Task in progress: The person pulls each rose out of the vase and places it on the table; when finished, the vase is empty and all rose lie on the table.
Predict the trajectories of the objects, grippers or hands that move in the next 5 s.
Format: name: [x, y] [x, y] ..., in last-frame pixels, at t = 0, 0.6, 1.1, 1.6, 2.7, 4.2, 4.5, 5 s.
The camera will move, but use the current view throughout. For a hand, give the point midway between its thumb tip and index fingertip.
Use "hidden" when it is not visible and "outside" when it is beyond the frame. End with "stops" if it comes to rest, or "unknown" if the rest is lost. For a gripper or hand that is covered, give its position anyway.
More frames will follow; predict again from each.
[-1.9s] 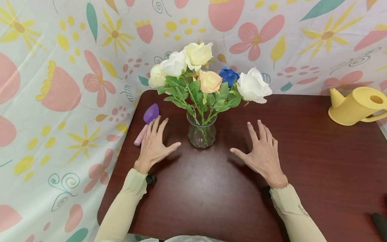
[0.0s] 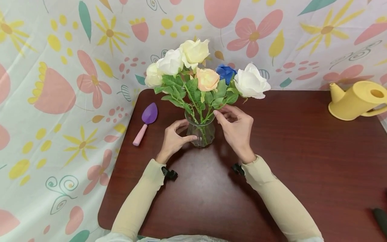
white rose: [251, 82] [249, 78] [252, 76] [259, 73] [294, 70] [373, 75] [385, 83] outside
right hand: [223, 109] [222, 109] [224, 108] [227, 106] [243, 100] [292, 99] [309, 101] [326, 109]

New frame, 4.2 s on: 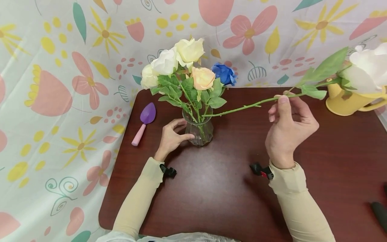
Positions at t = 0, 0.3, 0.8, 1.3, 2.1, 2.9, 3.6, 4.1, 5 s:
white rose: [366, 70] [379, 78] [385, 81] [382, 78] [324, 83] [305, 93] stops
right hand: [287, 95] [304, 98] [321, 105] [327, 109] [321, 115] [315, 118] [316, 120] [319, 117] [285, 108]

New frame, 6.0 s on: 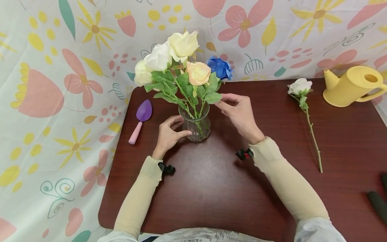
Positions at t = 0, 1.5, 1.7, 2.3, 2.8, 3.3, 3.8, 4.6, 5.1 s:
blue rose: [220, 69] [217, 66] [217, 66] [221, 60] [228, 54] [237, 47] [253, 39] [285, 32] [310, 30]
right hand: [221, 99] [212, 95] [212, 94] [214, 88] [219, 84] [223, 79] [234, 75] [253, 68] [269, 60]

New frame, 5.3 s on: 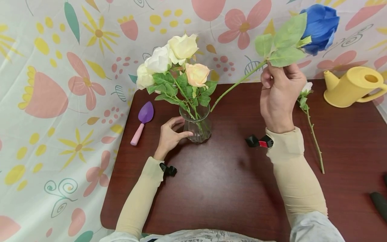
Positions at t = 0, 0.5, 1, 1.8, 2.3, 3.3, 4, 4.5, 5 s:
blue rose: [319, 29] [331, 34] [330, 47] [329, 63] [325, 67] [308, 75] [298, 82] [296, 85] [292, 88]
right hand: [276, 57] [285, 57] [290, 68] [299, 83] [303, 87] [302, 95] [298, 101] [294, 104] [293, 107]

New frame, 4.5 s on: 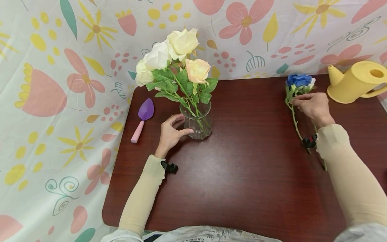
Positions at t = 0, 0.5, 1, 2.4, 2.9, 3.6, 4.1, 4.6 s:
blue rose: [299, 81] [294, 84] [293, 85] stops
right hand: [297, 101] [296, 104] [296, 105] [251, 99] [225, 101] [207, 94] [198, 96] [190, 91]

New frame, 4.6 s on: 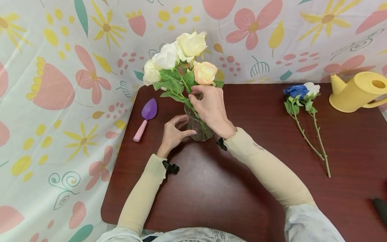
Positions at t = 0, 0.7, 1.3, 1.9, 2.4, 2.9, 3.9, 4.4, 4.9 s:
white rose: [166, 56] [166, 56] [166, 54] [174, 43] [194, 33] [226, 20] [301, 8] [321, 14] [349, 14]
right hand: [196, 92] [195, 93] [196, 91] [199, 87] [207, 84] [220, 79] [256, 68] [267, 72] [283, 71]

